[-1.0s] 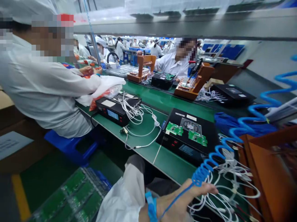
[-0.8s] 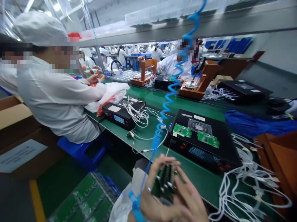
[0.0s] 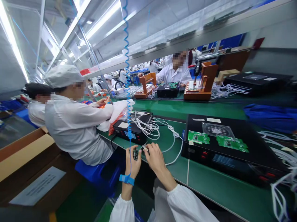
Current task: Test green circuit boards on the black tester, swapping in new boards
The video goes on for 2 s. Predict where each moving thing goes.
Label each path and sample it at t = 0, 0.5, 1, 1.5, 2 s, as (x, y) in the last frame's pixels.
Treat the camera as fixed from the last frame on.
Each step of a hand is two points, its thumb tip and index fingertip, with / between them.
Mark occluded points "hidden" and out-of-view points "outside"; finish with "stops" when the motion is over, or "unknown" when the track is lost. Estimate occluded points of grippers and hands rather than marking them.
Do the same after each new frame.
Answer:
left hand: (140, 150)/(138, 146) (142, 148)/(142, 145) (141, 148)/(142, 146) stops

